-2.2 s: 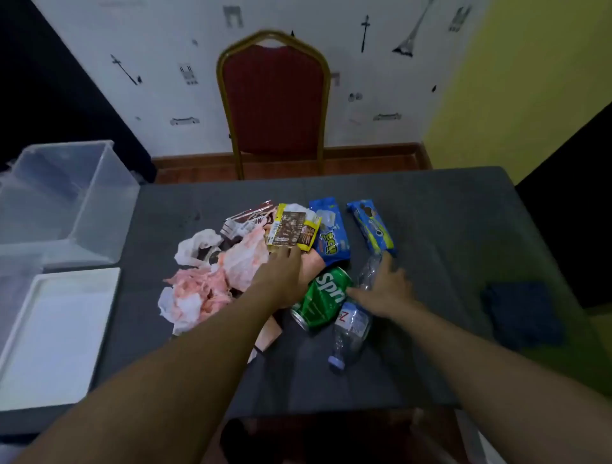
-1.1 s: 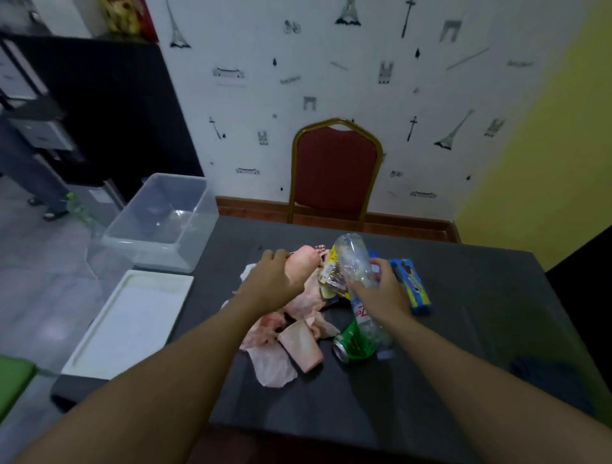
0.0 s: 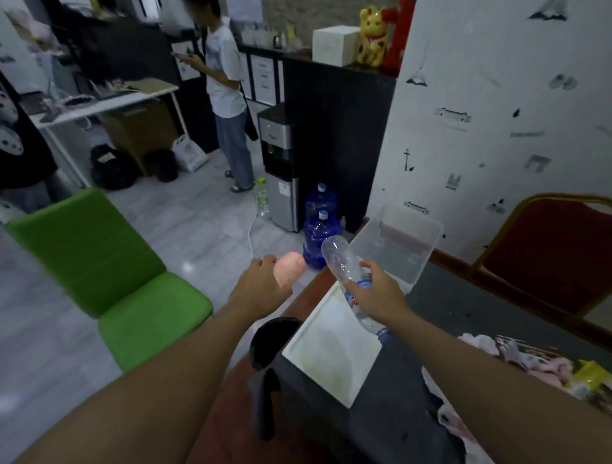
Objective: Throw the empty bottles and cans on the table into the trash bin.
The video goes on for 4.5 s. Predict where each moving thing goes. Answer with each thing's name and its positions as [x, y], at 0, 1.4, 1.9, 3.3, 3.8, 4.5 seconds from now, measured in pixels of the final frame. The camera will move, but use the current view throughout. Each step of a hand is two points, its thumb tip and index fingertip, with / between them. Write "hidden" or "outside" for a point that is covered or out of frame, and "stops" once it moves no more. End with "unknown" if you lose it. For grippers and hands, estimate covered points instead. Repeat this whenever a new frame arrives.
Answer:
clear plastic bottle: [354, 285] [305, 345] [287, 359] stops
pink paper cup: [288, 270] [278, 350] [274, 364] stops
left hand: [292, 288]/[276, 263] [269, 314]/[258, 307] [262, 287]/[257, 281] [412, 210]/[405, 193] [503, 253]/[495, 231] [606, 388]/[603, 364]
right hand: [344, 278]/[358, 263] [278, 311]/[292, 311] [279, 283]/[292, 280] [438, 224]/[453, 219] [534, 272]/[551, 268] outside

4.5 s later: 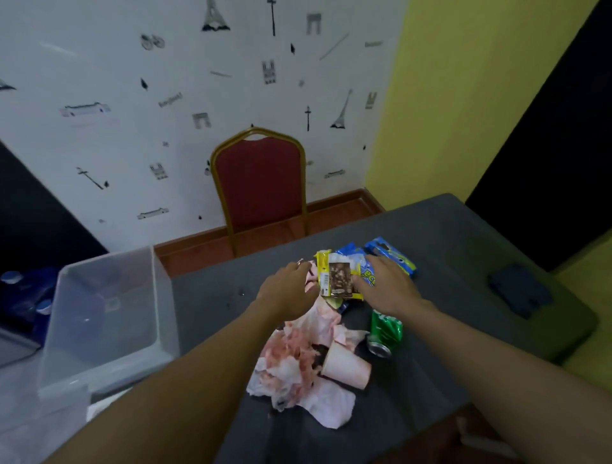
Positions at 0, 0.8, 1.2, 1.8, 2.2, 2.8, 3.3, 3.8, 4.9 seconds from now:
pink paper cup: [346, 366] [345, 359] [330, 347] [165, 424] outside outside outside outside outside
green Sprite can: [384, 332] [385, 320] [364, 304] [222, 360] [104, 426] outside outside outside outside
left hand: [318, 284]/[310, 263] [341, 340]/[332, 344] [314, 324]/[314, 331] [153, 399]/[158, 384] outside outside outside outside outside
right hand: [353, 275]/[367, 257] [369, 327]/[385, 289] [349, 313]/[362, 269] [221, 360]/[219, 331] [119, 424]/[111, 391] outside/[8, 445] outside/[20, 459] outside/[84, 460] outside

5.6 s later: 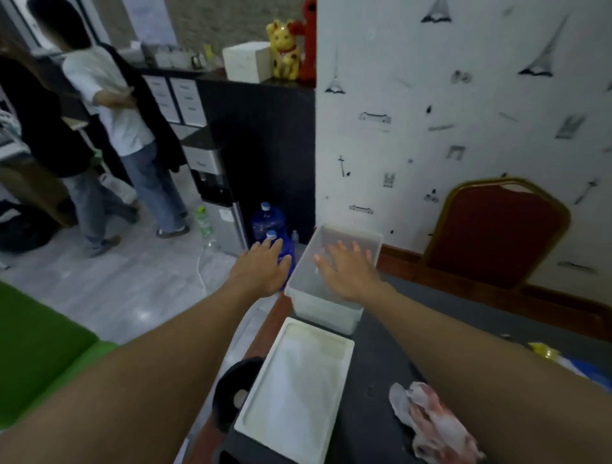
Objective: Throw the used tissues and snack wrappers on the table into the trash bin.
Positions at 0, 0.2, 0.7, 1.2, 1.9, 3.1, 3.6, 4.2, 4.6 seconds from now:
crumpled pink and white tissues: [432, 423] [432, 423] [432, 423] [432, 423] [473, 434] [502, 445] outside [549, 452] outside
yellow and brown snack wrapper: [546, 352] [546, 352] [546, 352] [546, 352] [542, 375] [540, 376] [546, 385] outside outside
left hand: [287, 254]/[278, 238] [335, 257]/[327, 237] [441, 304]/[435, 275] [505, 361]/[497, 323] [456, 440]/[467, 382] [489, 455]/[484, 426] outside/[486, 449] [524, 463]/[543, 416] [541, 460]/[589, 440]
right hand: [318, 255]/[329, 244] [366, 265]/[379, 253] [493, 328]/[513, 319] [567, 374]/[580, 369] [528, 402]/[564, 361] [522, 392]/[561, 358] [528, 399]/[568, 367] [584, 419]/outside outside

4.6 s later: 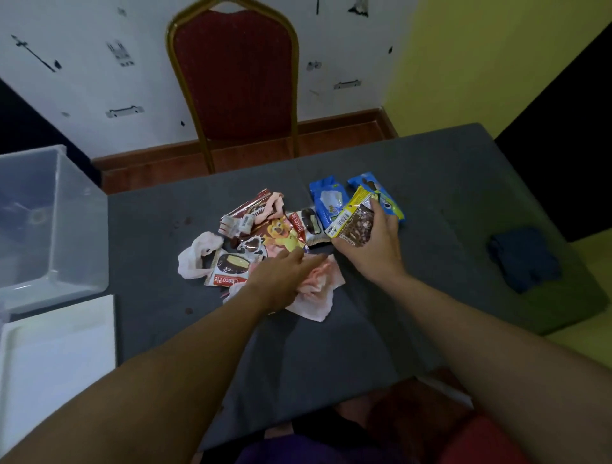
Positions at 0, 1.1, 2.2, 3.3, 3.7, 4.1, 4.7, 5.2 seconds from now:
crumpled pink and white tissues: [311, 282] [211, 262] [208, 270] [188, 298] [181, 292] [163, 281] [38, 357] outside
yellow and brown snack wrapper: [354, 219] [283, 223] [274, 254] [271, 265] [271, 260] [264, 260] [171, 319] [13, 401]
left hand: [301, 287]/[324, 249] [215, 272]/[198, 242] [203, 277]/[193, 250] [183, 295]/[174, 282] [180, 289]/[168, 276] [163, 274]/[154, 267] [35, 343]/[31, 333] outside
right hand: [334, 239]/[374, 196] [275, 251]/[295, 201] [249, 242]/[247, 224] [238, 253]/[234, 236] [245, 243]/[249, 244] [236, 234]/[238, 236] [127, 287]/[137, 280] outside

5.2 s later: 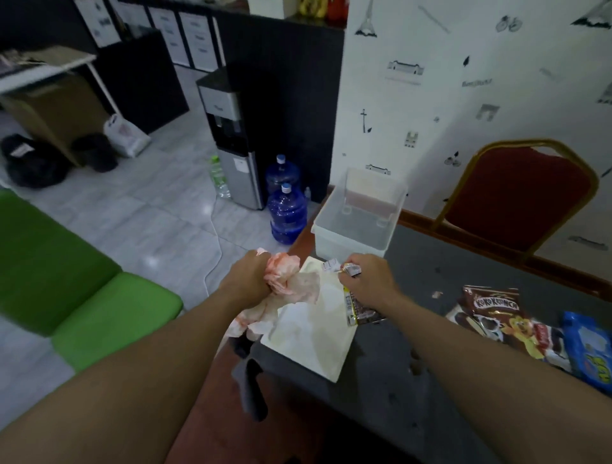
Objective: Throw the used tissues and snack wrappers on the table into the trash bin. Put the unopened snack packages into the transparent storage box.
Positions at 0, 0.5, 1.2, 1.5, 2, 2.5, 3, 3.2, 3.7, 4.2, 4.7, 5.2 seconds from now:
crumpled pink and white tissues: [280, 281] [245, 271] [249, 283] [257, 302] [272, 332] [266, 330] stops
yellow and brown snack wrapper: [361, 308] [309, 284] [283, 284] [284, 295] [292, 321] [274, 344] [256, 341] stops
left hand: [278, 275]/[272, 270] [240, 264]/[232, 258] [235, 271]/[232, 265] [243, 289]/[242, 282] [267, 317]/[259, 307] [237, 317]/[238, 310] [233, 320]/[233, 311] [232, 318]/[233, 311] [228, 287]/[227, 279] [226, 233]/[221, 221] [260, 197]/[254, 183] [331, 189]/[331, 175]
right hand: [343, 276]/[345, 275] [284, 250]/[290, 243] [263, 252]/[268, 252] [267, 263]/[270, 263] [278, 288]/[281, 288] [258, 309]/[264, 309] [248, 316]/[259, 308] [249, 315]/[259, 307] [247, 283]/[258, 277] [247, 232]/[258, 224] [288, 194]/[299, 183] [368, 199]/[385, 188]

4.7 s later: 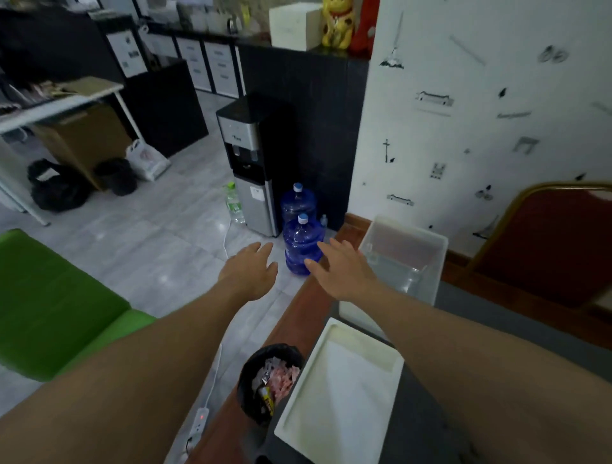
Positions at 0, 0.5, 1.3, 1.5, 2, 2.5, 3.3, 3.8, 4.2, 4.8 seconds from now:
left hand: [275, 260]/[268, 240] [360, 257]/[358, 236] [569, 344]/[568, 307] [607, 364]/[601, 325] outside [591, 420]/[574, 382] [576, 435]/[573, 402] outside outside outside
right hand: [308, 258]/[319, 240] [405, 271]/[423, 254] outside outside outside outside outside outside outside outside

